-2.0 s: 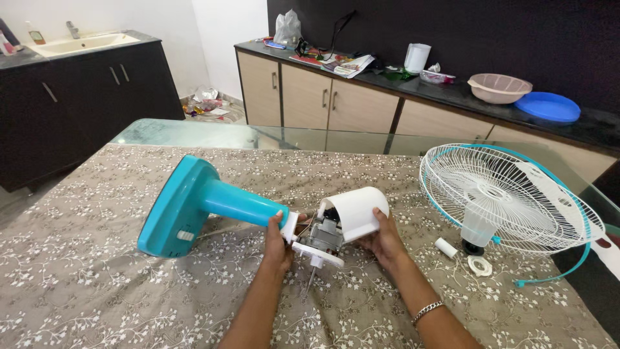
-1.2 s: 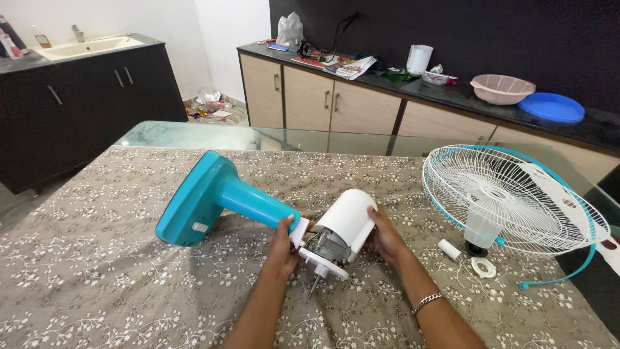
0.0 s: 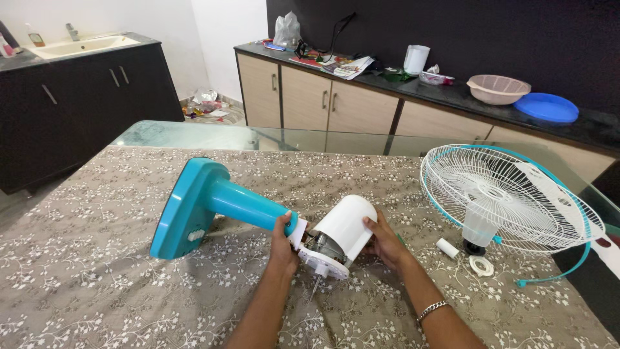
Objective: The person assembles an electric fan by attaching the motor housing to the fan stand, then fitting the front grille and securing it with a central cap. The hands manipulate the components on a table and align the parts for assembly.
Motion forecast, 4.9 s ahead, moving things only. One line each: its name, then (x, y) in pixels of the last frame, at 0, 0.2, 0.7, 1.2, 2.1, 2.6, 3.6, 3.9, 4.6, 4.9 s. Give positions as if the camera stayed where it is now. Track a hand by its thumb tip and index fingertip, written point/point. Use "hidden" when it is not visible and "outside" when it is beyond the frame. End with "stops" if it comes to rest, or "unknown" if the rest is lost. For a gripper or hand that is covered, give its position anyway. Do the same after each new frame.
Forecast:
white plastic motor housing: (347, 224) (350, 222) (391, 211) (364, 203) (367, 205) (367, 205) (360, 203) (367, 206) (374, 208) (373, 217)
left hand: (288, 214)/(300, 219) (289, 214)/(298, 219) (285, 214)/(291, 214) (280, 212)/(288, 217) (253, 214)/(257, 218) (254, 214)/(256, 216) (336, 221)/(331, 202) (348, 216)/(348, 201) (337, 200)/(332, 191) (266, 214)/(243, 224)
right hand: (365, 217)/(369, 206) (366, 210)/(374, 201) (400, 197)/(421, 188) (390, 198)/(400, 193) (363, 250)/(366, 235) (360, 248)/(364, 237) (357, 219)/(361, 206) (354, 220)/(358, 212) (397, 208)/(403, 197) (399, 205)/(403, 202)

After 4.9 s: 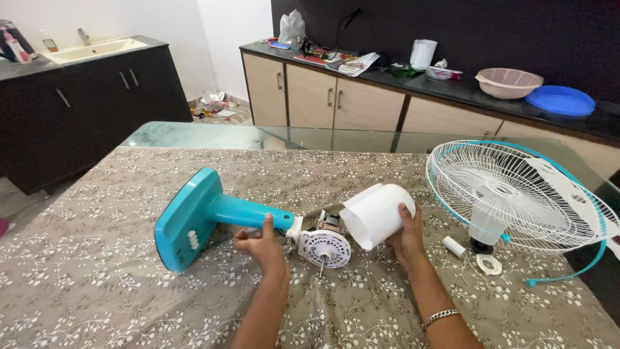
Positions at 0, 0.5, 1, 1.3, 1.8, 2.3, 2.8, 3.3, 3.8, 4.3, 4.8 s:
teal fan stand with motor: (239, 212) (235, 212) (230, 209) (231, 207) (233, 206) (234, 206) (234, 208) (235, 207) (234, 206) (228, 217) (231, 224)
white plastic motor housing: (377, 215) (381, 223) (385, 223) (366, 227) (359, 230) (344, 230) (342, 231) (334, 238) (335, 236) (330, 233) (336, 229)
left hand: (268, 215)/(246, 225) (256, 204)/(264, 208) (248, 207)/(260, 202) (247, 206)/(259, 200) (250, 207)/(260, 201) (255, 208)/(264, 204) (254, 210)/(262, 203) (253, 207)/(267, 202) (252, 200)/(265, 200) (251, 201)/(264, 206) (267, 219)/(262, 216)
right hand: (402, 203)/(407, 200) (404, 207)/(407, 205) (409, 209)/(419, 208) (389, 214)/(396, 206) (386, 216)/(384, 213) (368, 215)/(371, 207) (361, 215)/(362, 204) (355, 219)/(356, 210) (360, 222)/(361, 209) (329, 262)/(346, 207) (335, 255)/(351, 206)

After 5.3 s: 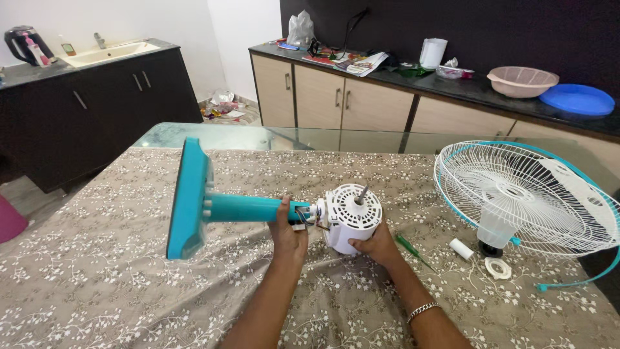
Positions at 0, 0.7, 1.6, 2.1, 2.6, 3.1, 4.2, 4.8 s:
teal fan stand with motor: (240, 207) (241, 209) (246, 224) (241, 227) (245, 229) (251, 227) (238, 230) (235, 232)
left hand: (286, 201)/(280, 199) (282, 203)/(285, 200) (319, 224)/(293, 203) (330, 245)/(324, 202) (334, 245)/(330, 207) (344, 240)/(337, 188) (322, 236)/(330, 202) (313, 229)/(321, 206)
right hand: (350, 241)/(368, 203) (343, 240)/(362, 208) (345, 245)/(364, 204) (346, 254)/(366, 206) (352, 253)/(365, 209) (351, 261)/(370, 211) (338, 254)/(357, 206) (338, 241)/(370, 197)

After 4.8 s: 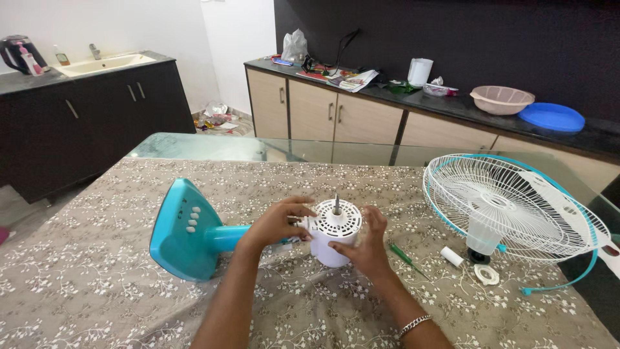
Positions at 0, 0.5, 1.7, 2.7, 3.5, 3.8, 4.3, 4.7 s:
left hand: (305, 236)/(313, 213) (307, 231)/(313, 207) (319, 237)/(315, 198) (341, 240)/(323, 194) (353, 233)/(326, 194) (338, 242)/(327, 189) (339, 239)/(323, 186) (339, 248)/(328, 193)
right hand: (329, 247)/(360, 205) (322, 238)/(323, 224) (327, 251)/(351, 212) (323, 254)/(344, 214) (324, 254)/(344, 221) (324, 255)/(350, 213) stops

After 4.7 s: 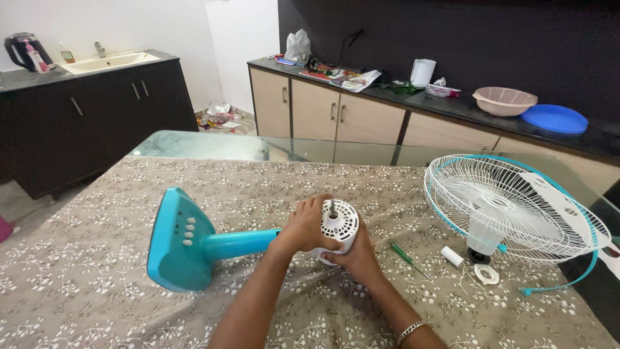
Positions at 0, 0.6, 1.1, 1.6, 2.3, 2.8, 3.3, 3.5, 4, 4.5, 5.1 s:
teal fan stand with motor: (234, 244) (233, 248) (233, 246) (238, 224) (239, 228) (239, 228) (240, 232) (240, 233) (238, 231) stops
white plastic motor housing: (335, 241) (336, 234) (339, 234) (332, 239) (333, 237) (336, 230) (335, 231) (335, 231) (334, 229) (334, 226) (331, 225)
white wire fan grille: (507, 205) (507, 205) (507, 205) (507, 205) (507, 205) (507, 205) (507, 205) (505, 206) (489, 173) (338, 219) (336, 230)
left hand: (338, 251)/(328, 195) (282, 243)/(277, 249) (291, 236)/(286, 234) (285, 230)/(283, 225) (321, 268)/(318, 211) (323, 254)/(319, 205) (328, 260)/(319, 206) (327, 257)/(320, 205) (326, 252)/(320, 203) (324, 247)/(321, 202) (320, 242)/(315, 203)
right hand: (323, 257)/(350, 211) (322, 255)/(349, 213) (324, 258)/(352, 213) (319, 267)/(353, 215) (326, 259)/(353, 216) (338, 253)/(355, 208) (470, 229)/(495, 206) (495, 238)/(499, 226) (478, 242)/(481, 233) (410, 336)/(405, 331) (391, 335)/(384, 314)

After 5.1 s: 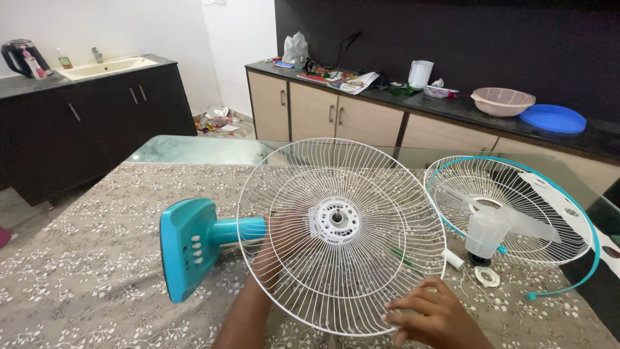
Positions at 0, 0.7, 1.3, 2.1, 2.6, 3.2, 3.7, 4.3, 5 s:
left hand: (322, 241)/(317, 203) (307, 229)/(303, 199) (251, 194)/(254, 181) (245, 204)/(249, 198) (250, 198)/(252, 194) (249, 190)/(252, 188) (246, 205)/(246, 200) (321, 230)/(316, 201) (333, 224)/(336, 210)
right hand: (394, 332)/(387, 311) (335, 228)/(333, 220) (336, 225)/(332, 217) (338, 224)/(334, 219) (336, 217)/(332, 215) (335, 217)/(332, 215) (334, 216)/(331, 213) (334, 218)/(334, 214) (417, 205)/(432, 186)

